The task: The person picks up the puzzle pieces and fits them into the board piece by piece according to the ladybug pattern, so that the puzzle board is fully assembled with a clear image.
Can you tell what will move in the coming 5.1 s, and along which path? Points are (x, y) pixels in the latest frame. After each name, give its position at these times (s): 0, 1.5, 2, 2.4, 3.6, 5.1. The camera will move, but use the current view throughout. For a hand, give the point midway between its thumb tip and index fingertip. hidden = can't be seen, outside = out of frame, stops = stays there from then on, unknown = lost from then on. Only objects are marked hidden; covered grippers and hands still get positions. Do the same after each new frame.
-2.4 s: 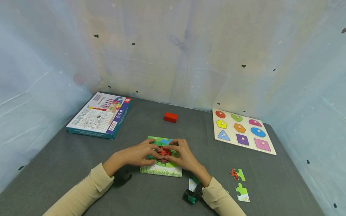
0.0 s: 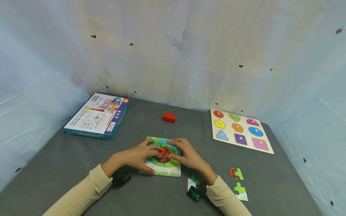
red and green puzzle piece: (236, 174) (236, 174) (236, 174) (235, 172) (235, 171) (228, 166)
right hand: (167, 151) (228, 162) (228, 166) (227, 168) (229, 172) (223, 167)

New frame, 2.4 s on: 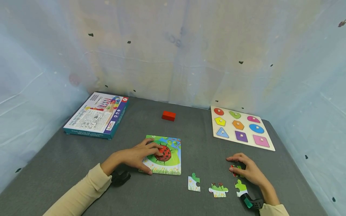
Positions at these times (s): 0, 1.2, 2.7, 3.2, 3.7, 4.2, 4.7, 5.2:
red and green puzzle piece: (236, 170) (236, 168) (228, 164) (203, 157) (181, 152) (172, 153) stops
right hand: (228, 165) (229, 169) (223, 164) (198, 158) (175, 153) (167, 155) stops

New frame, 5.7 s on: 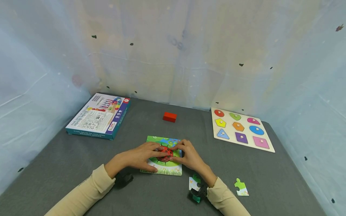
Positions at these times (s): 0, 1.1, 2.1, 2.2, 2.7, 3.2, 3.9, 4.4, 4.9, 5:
right hand: (168, 156) (173, 150) (176, 153) (176, 154) (176, 154) (175, 154) (171, 153) (172, 155) (173, 150) (174, 148)

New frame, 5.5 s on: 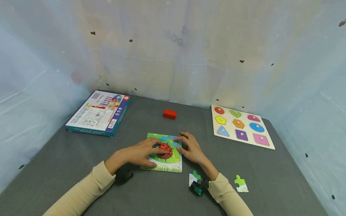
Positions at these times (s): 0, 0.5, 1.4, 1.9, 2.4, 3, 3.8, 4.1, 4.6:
left hand: (160, 161) (158, 162) (159, 158) (152, 154) stops
right hand: (174, 145) (174, 146) (173, 151) (173, 151) (175, 151) (189, 159) (191, 177) (192, 180) (192, 180)

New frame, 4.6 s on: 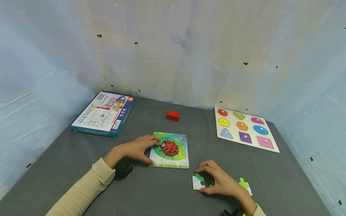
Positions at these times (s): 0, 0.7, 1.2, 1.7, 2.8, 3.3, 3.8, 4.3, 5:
white and dark green corner puzzle piece: (198, 182) (181, 169) (164, 158) (159, 158) stops
right hand: (196, 182) (177, 169) (162, 160) (157, 160) stops

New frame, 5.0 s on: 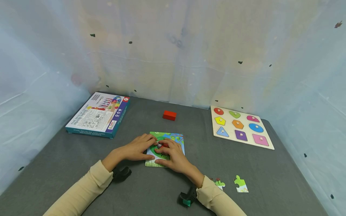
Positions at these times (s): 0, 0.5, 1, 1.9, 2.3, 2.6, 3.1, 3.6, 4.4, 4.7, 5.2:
white and green puzzle piece with ladybug legs: (219, 184) (219, 184) (219, 184) (219, 184) (219, 184) (219, 184) (219, 184) (216, 183) (188, 166) (178, 160) (169, 158)
right hand: (153, 158) (153, 157) (162, 155) (199, 167) (206, 173) (208, 179) (211, 185) (211, 184) (183, 167) (174, 163) (165, 161)

